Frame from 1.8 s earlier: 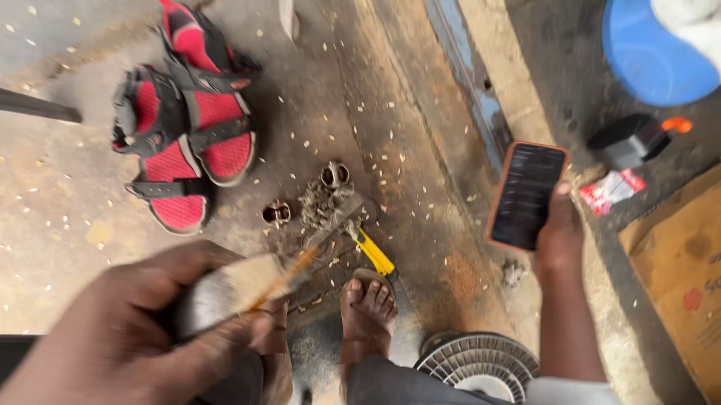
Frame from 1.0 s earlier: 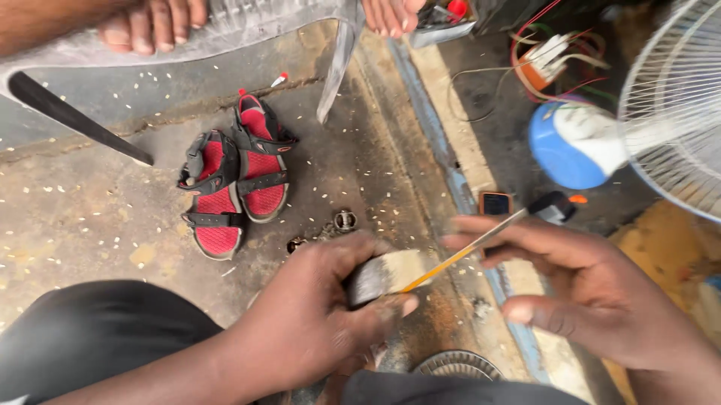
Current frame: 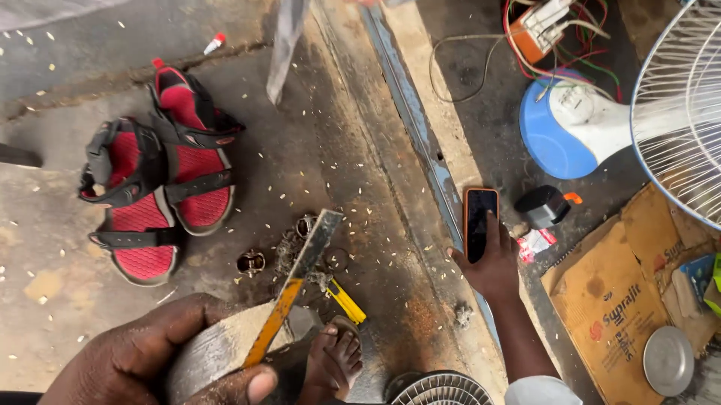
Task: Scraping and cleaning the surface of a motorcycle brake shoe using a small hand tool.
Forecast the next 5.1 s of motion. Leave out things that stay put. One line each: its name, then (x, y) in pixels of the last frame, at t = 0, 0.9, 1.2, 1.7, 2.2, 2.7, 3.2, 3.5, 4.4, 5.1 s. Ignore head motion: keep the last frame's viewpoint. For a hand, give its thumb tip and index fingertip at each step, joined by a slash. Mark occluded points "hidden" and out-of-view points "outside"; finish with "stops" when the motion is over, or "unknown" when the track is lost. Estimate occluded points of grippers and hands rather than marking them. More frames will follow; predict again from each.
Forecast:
motorcycle brake shoe: (231, 347) (295, 297) (313, 350) (278, 303) (272, 329) (297, 301) (287, 311) (291, 316) (295, 326) (302, 323)
yellow hacksaw blade: (293, 288) (366, 254) (373, 379) (516, 241) (492, 258) (456, 284) (343, 389) (337, 378) (391, 324) outside
left hand: (335, 331)/(351, 336) (315, 342)/(310, 300) (319, 400)/(343, 326) (289, 353)/(289, 281) (270, 371)/(274, 295) (289, 349)/(315, 280) (286, 357)/(314, 275) (298, 351)/(318, 284) (283, 358)/(318, 290) (296, 353)/(325, 282)
right hand: (450, 251)/(494, 212) (555, 297)/(553, 246) outside/(359, 333) (518, 213)/(510, 209) (473, 252)/(474, 252) (453, 308)/(468, 291) (327, 396)/(376, 314) (341, 387)/(368, 311) (364, 359)/(397, 290) (364, 378)/(404, 301)

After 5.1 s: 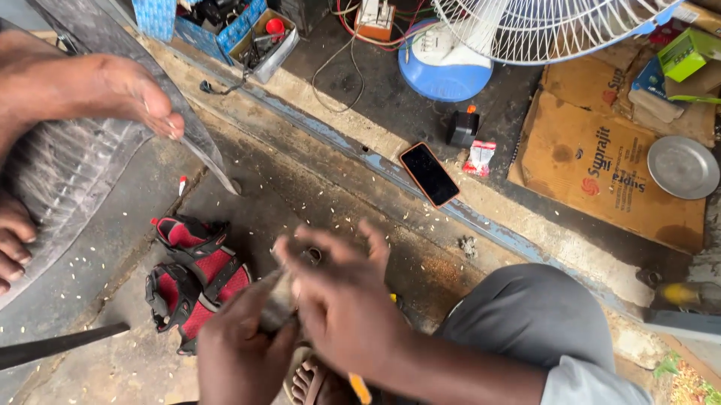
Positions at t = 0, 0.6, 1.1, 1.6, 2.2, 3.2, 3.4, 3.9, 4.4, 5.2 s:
yellow hacksaw blade: (358, 386) (299, 262) (367, 387) (372, 389) (341, 310) (356, 396) (354, 382) (359, 385) (364, 392) outside
left hand: (289, 322)/(273, 274) (292, 326)/(279, 275) (298, 327)/(285, 283) (297, 325)/(282, 276) (300, 323)/(285, 282) (287, 317)/(271, 274) (289, 318)/(275, 276) (287, 320)/(271, 274) (289, 318)/(275, 274) (287, 316)/(276, 280)
right hand: (299, 300)/(276, 250) (302, 286)/(283, 243) (301, 296)/(280, 244) (304, 303)/(280, 251) (310, 287)/(291, 248) (310, 294)/(285, 254) (306, 284)/(284, 246) (311, 284)/(285, 243) (306, 282)/(287, 238) (297, 305)/(270, 262)

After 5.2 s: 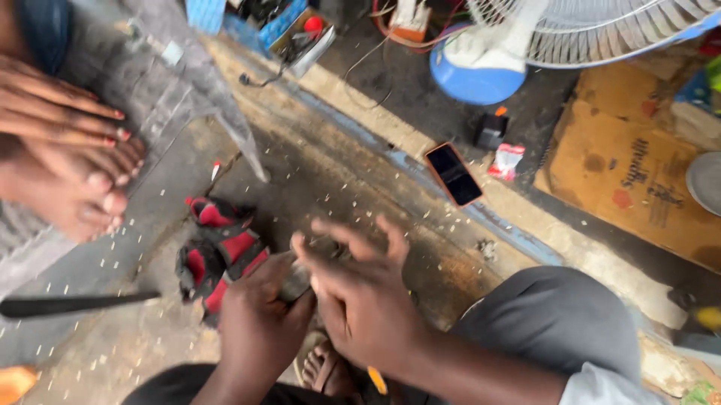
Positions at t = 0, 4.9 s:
yellow hacksaw blade: (376, 379) (445, 181)
right hand: (324, 278)/(301, 234) (454, 188)/(439, 158)

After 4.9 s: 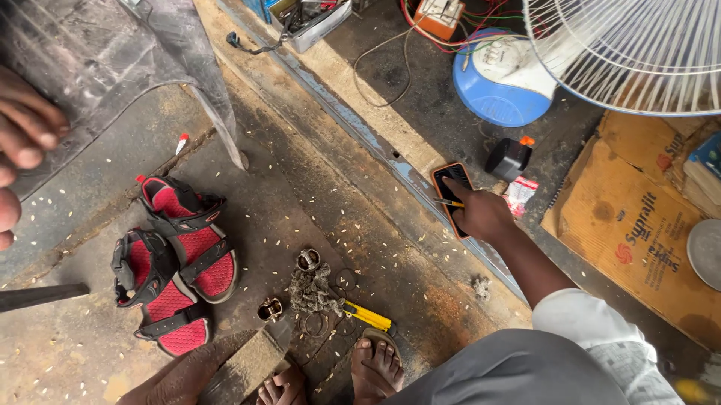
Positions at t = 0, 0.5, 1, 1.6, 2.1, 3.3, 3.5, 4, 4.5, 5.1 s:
motorcycle brake shoe: hidden (238, 368) (238, 362) (273, 321) (239, 325) (259, 334) (247, 328) (269, 323) (280, 327) (263, 323)
yellow hacksaw blade: (453, 204) (472, 218) (491, 233) (355, 280) (307, 347) hidden hidden (285, 303) (292, 293) (293, 291)
right hand: (462, 213)/(450, 176) (470, 219)/(501, 197) (478, 241)/(499, 222) (365, 322)/(356, 284) (293, 366)/(277, 286) (315, 358)/(291, 303) (320, 358)/(292, 305) (326, 347)/(299, 303) (322, 350)/(300, 299) (323, 354)/(298, 305)

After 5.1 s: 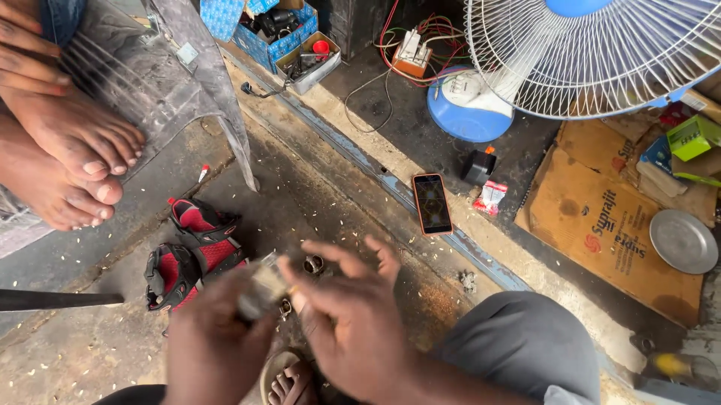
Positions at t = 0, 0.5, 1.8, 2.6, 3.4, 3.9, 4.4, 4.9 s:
motorcycle brake shoe: (261, 289) (279, 294) (283, 298) (282, 302) (283, 304) (287, 305) (270, 309) (258, 295)
yellow hacksaw blade: (280, 251) (281, 249) (286, 272) (295, 310) (279, 270) (288, 271) (269, 267) (275, 274)
left hand: (280, 313)/(269, 268) (286, 318)/(274, 267) (284, 320)/(271, 280) (283, 322)/(274, 281) (283, 323)/(275, 281) (285, 323)/(279, 280) (278, 328)/(268, 281) (277, 322)/(261, 281)
right hand: (303, 297)/(283, 258) (303, 289)/(288, 249) (304, 302)/(286, 262) (308, 311)/(279, 266) (306, 307)/(281, 268) (307, 298)/(287, 260) (300, 306)/(277, 268) (303, 306)/(282, 263)

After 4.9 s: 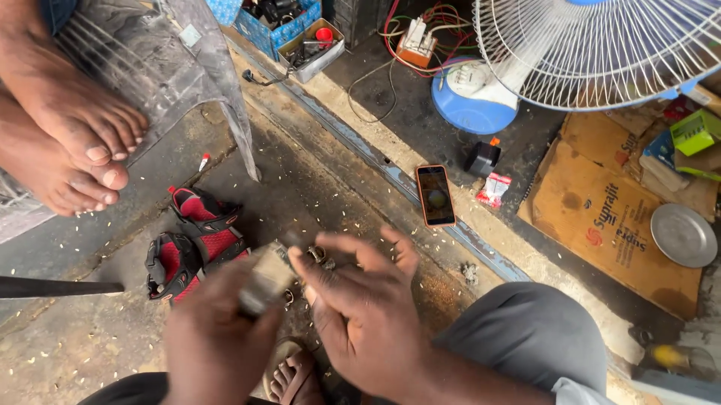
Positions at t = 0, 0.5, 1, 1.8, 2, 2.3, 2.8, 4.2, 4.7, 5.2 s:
motorcycle brake shoe: (267, 279) (260, 274) (298, 282) (309, 306) (315, 308) (303, 293) (290, 267) (315, 274) (304, 268) (290, 264)
yellow hacksaw blade: (287, 256) (294, 263) (391, 203) (450, 192) (449, 192) (457, 166) (317, 275) (331, 263) (360, 301) (306, 257)
left hand: (285, 306)/(269, 264) (280, 300)/(264, 261) (297, 314)/(282, 266) (296, 329)/(290, 274) (302, 333)/(297, 279) (300, 322)/(294, 271) (299, 294)/(297, 248) (317, 300)/(308, 257) (311, 296)/(302, 264) (302, 288)/(296, 244)
right hand: (315, 289)/(295, 244) (315, 289)/(297, 248) (393, 196)/(378, 165) (462, 198)/(464, 197) (460, 198)/(461, 195) (469, 177)/(470, 178) (325, 285)/(311, 237) (336, 272)/(321, 229) (336, 273)/(319, 229) (332, 280)/(310, 235)

